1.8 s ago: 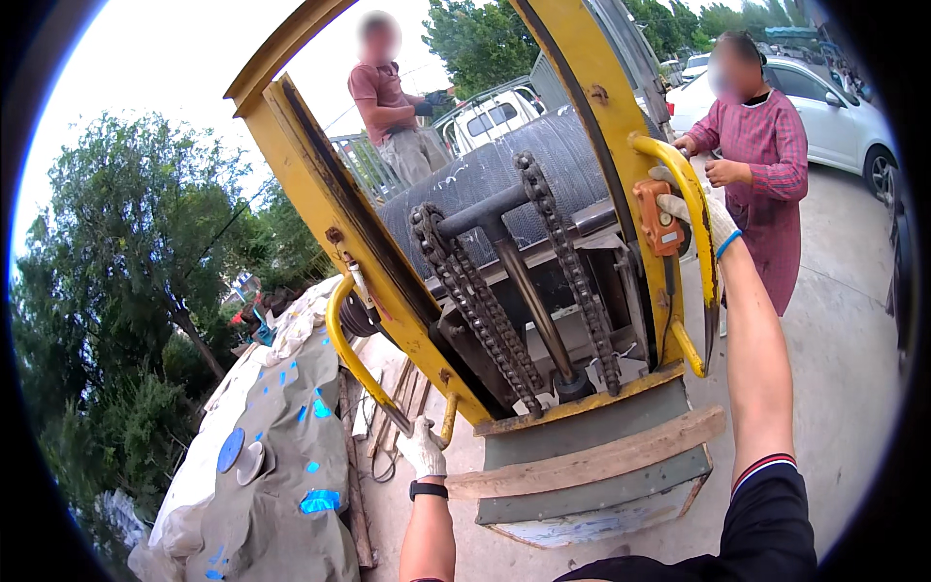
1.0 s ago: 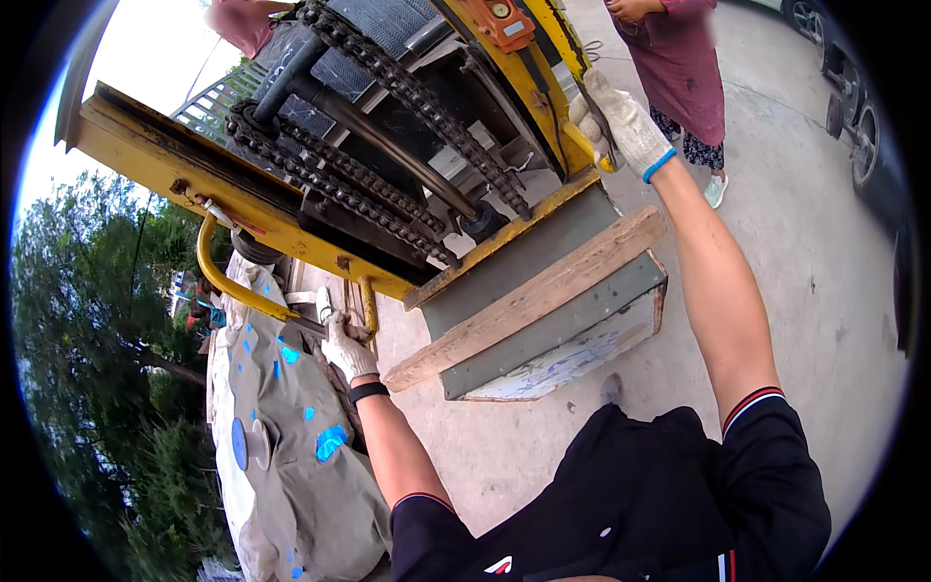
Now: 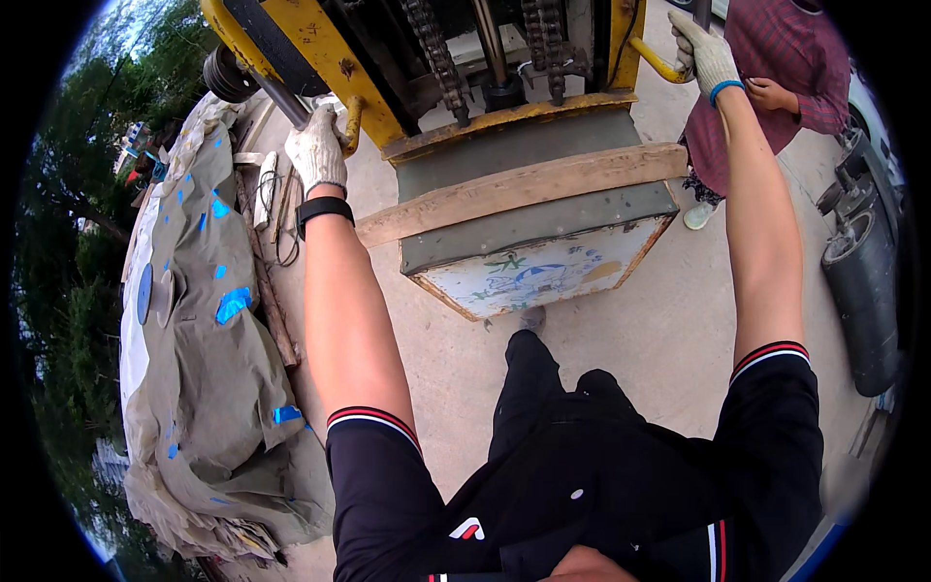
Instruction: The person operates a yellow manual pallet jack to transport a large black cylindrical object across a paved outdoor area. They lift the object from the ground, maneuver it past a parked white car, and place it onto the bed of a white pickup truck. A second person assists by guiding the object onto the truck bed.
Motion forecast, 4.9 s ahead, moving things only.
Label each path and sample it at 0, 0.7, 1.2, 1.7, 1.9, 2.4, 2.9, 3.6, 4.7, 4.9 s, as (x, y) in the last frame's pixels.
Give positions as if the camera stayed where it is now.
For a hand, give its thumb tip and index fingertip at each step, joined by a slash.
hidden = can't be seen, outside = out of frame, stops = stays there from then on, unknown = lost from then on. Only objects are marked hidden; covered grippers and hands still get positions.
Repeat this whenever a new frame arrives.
yellow manual pallet stacker: (498, 95) (477, 70) (482, 70) (503, 41) (490, 44) (482, 35) (496, 33) (480, 35) outside outside
large black cylindrical roller: (393, 22) outside outside outside outside outside outside outside outside outside
left hand: (328, 109)/(330, 119) (319, 124)/(324, 127) (322, 118)/(322, 127) (305, 138)/(308, 144) (295, 146)/(301, 153) (275, 159)/(280, 173) (290, 140)/(294, 151) (293, 136)/(295, 149) (329, 201)/(346, 226) (347, 169)/(356, 206)
right hand: (672, 15)/(675, 31) (658, 6)/(665, 19) (659, 6)/(666, 19) (648, 14)/(649, 32) (640, 14)/(638, 28) (619, 25)/(619, 26) (638, 28)/(647, 20) (636, 17)/(639, 24) outside outside

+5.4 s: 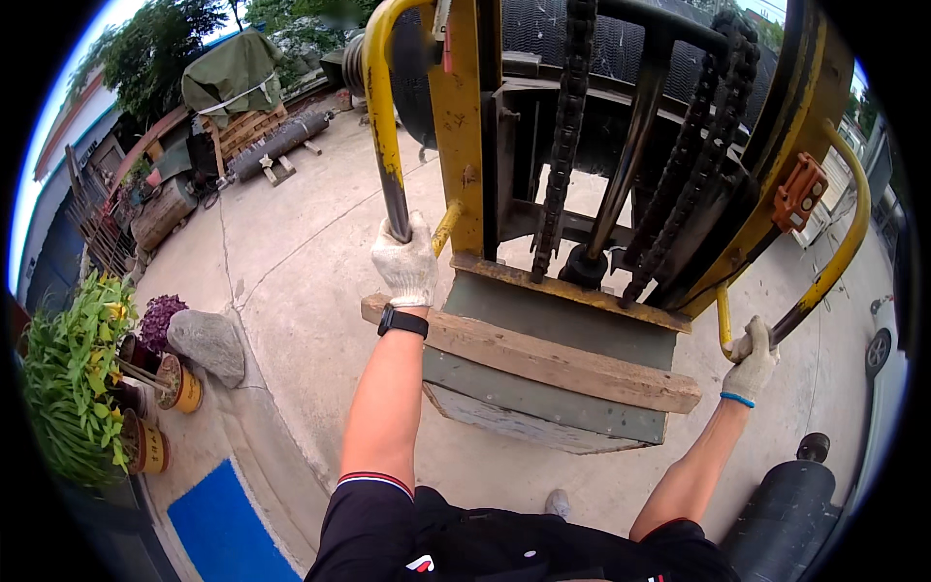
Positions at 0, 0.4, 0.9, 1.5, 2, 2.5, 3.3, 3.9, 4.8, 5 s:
yellow manual pallet stacker: (596, 240) (575, 234) (560, 191) (536, 154) (574, 167) (566, 156) (564, 107) (563, 92) (595, 151) (584, 145)
large black cylindrical roller: (611, 58) (545, 50) (541, 46) (550, 27) (601, 48) (604, 65) (623, 27) (621, 24) (674, 66) (667, 57)
left hand: (416, 213)/(415, 228) (430, 181)/(425, 196) (438, 147)/(434, 160) (450, 124)/(445, 136) (476, 124)/(474, 129) (485, 118)/(482, 120) (522, 105)/(519, 112) (530, 106)/(529, 111) (536, 114)/(535, 115) (541, 110)/(539, 114)
right hand: (757, 320)/(752, 329) (760, 326)/(753, 338) (758, 322)/(754, 329) (719, 289)/(711, 300) (722, 380)/(746, 382) (661, 310)/(682, 342) (539, 170)/(539, 189) (647, 48)/(694, 64) (672, 175)/(736, 186) (629, 166)/(683, 114)

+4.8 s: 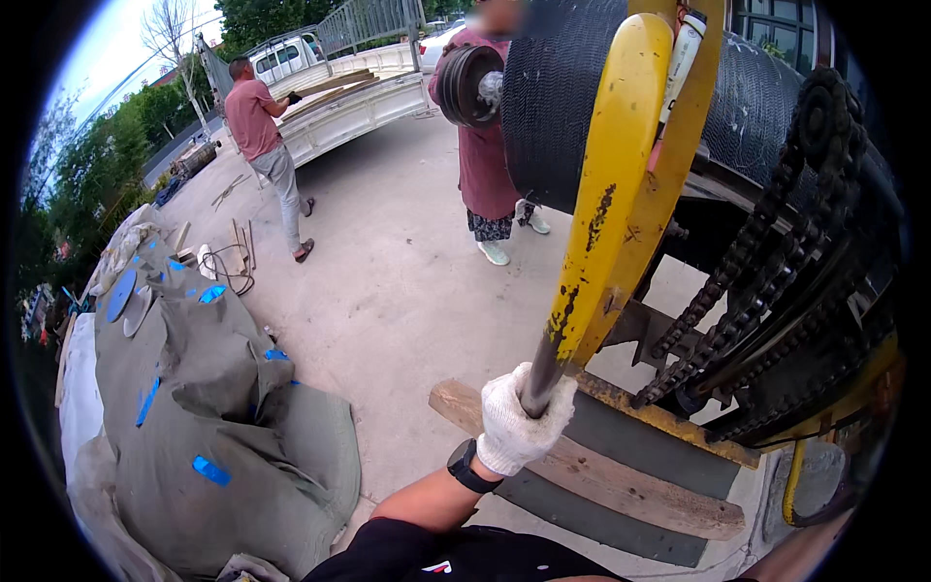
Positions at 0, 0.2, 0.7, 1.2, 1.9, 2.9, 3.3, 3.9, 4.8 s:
yellow manual pallet stacker: (720, 356) (716, 367) (736, 380) (756, 380) (774, 375) (778, 382) (777, 393) (778, 431) (782, 404)
large black cylindrical roller: (713, 116) (725, 114) (754, 139) (823, 194) (817, 225) (806, 263) (807, 279) (798, 334) (799, 321)
left hand: (566, 386)/(558, 389) (564, 369)/(554, 374) (551, 345)/(545, 356) (541, 351)/(535, 361) (533, 353)/(529, 363) (528, 352)/(524, 364) (525, 353)/(524, 364) (523, 346)/(519, 354) (512, 353)/(509, 360)

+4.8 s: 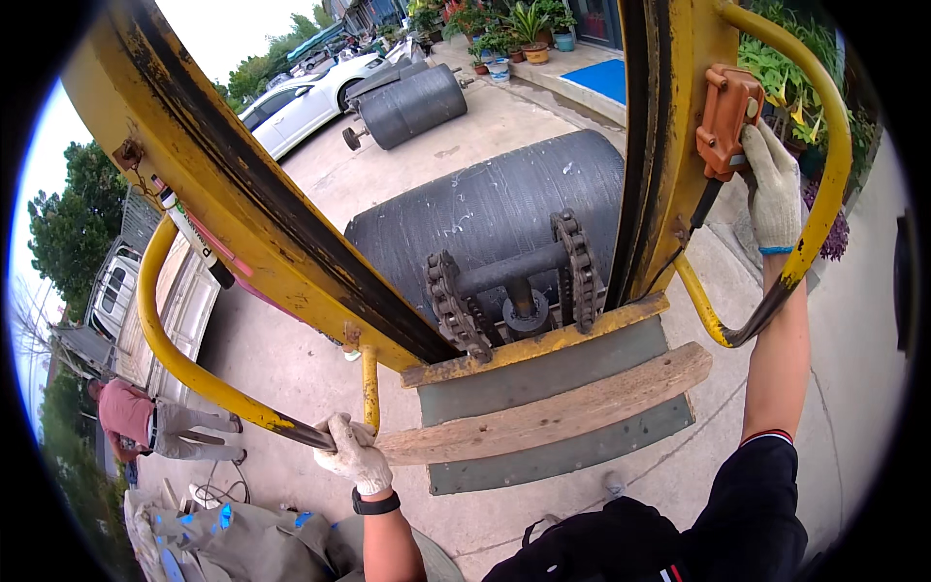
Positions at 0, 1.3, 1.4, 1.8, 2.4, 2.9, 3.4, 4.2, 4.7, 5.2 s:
yellow manual pallet stacker: (521, 306) (531, 303) (533, 304) (511, 305) (504, 309) (500, 309) (502, 312) (500, 322) (496, 331) (506, 334)
large black cylindrical roller: (487, 226) (502, 221) (498, 214) (483, 225) (479, 227) (399, 169) stops
left hand: (334, 418)/(338, 423) (344, 420)/(360, 432) (347, 420)/(361, 426) (351, 419)/(355, 430) (349, 420)/(353, 435) (351, 424)/(355, 431) (348, 420)/(353, 428) (358, 414)/(360, 418) stops
right hand: (749, 130)/(737, 115) (800, 220)/(771, 193) (777, 156)/(759, 132) (760, 143)/(747, 126) (762, 141)/(745, 130) (778, 138)/(755, 124) (773, 138)/(754, 121) (790, 153)/(748, 141) (808, 253)/(771, 248) (803, 250)/(767, 249)

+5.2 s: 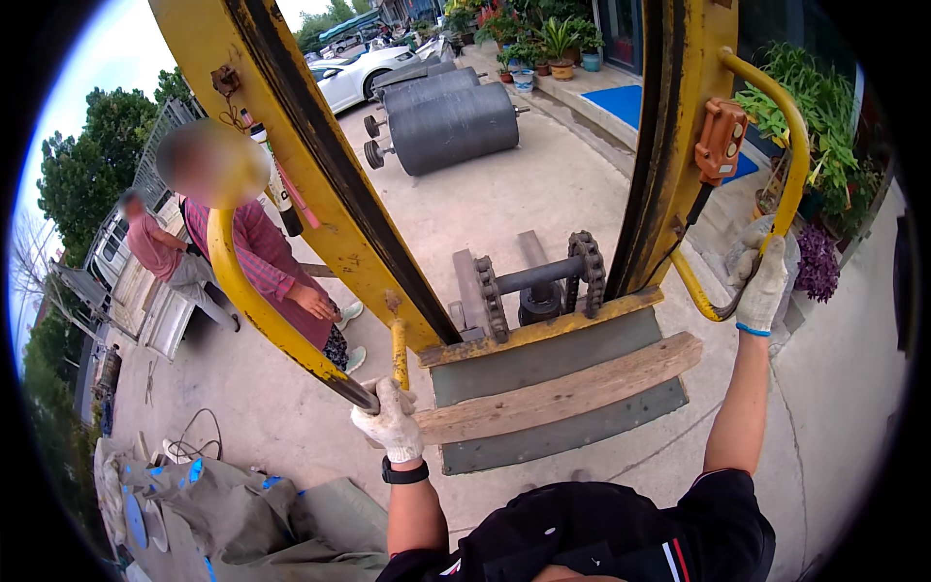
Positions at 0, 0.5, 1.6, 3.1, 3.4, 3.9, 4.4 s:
yellow manual pallet stacker: (538, 298) (538, 301) (532, 319) stops
left hand: (383, 381)/(387, 387) (384, 379)/(384, 386) (383, 376)/(387, 379) (398, 364)/(398, 371) (397, 363)/(397, 369) stops
right hand: (778, 238)/(748, 240) (776, 239)/(748, 241) (770, 247)/(745, 249) (722, 258)/(735, 244) (735, 247)/(738, 241) (734, 253)/(738, 245) (732, 260)/(736, 244)

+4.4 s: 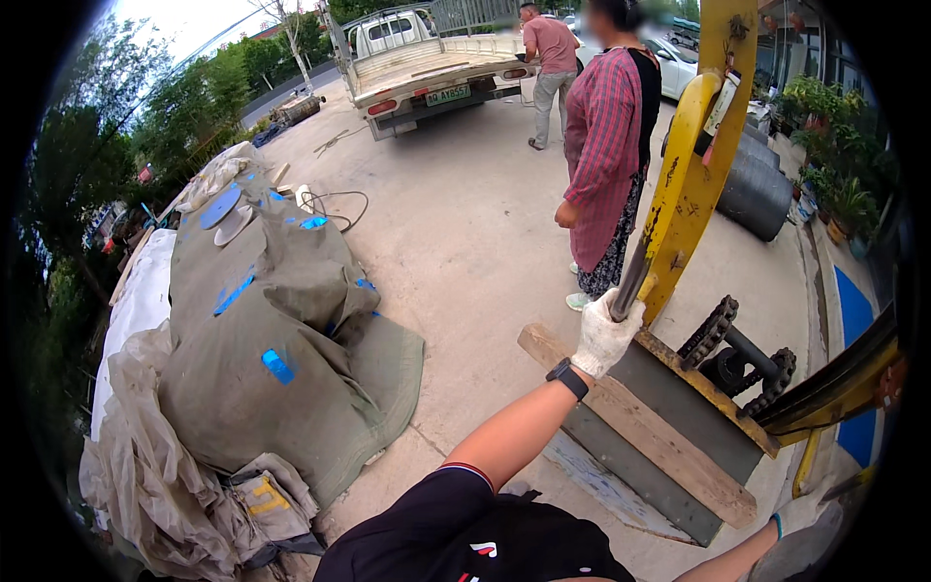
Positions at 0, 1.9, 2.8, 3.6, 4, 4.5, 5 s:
yellow manual pallet stacker: (727, 371) (731, 372) (727, 370) (741, 421) (754, 416) (762, 403) (774, 425)
left hand: (642, 306)/(637, 304) (645, 306)/(638, 310) (642, 306)/(638, 304) (610, 306)/(604, 309) (595, 307)/(593, 309) (586, 301)/(581, 317) (593, 323)/(586, 343)
right hand: (825, 483)/(835, 477) (828, 484)/(832, 478) (827, 477)/(828, 478) (816, 462)/(813, 461) (817, 455)/(812, 451) (819, 476)/(812, 467) (831, 482)/(825, 474)

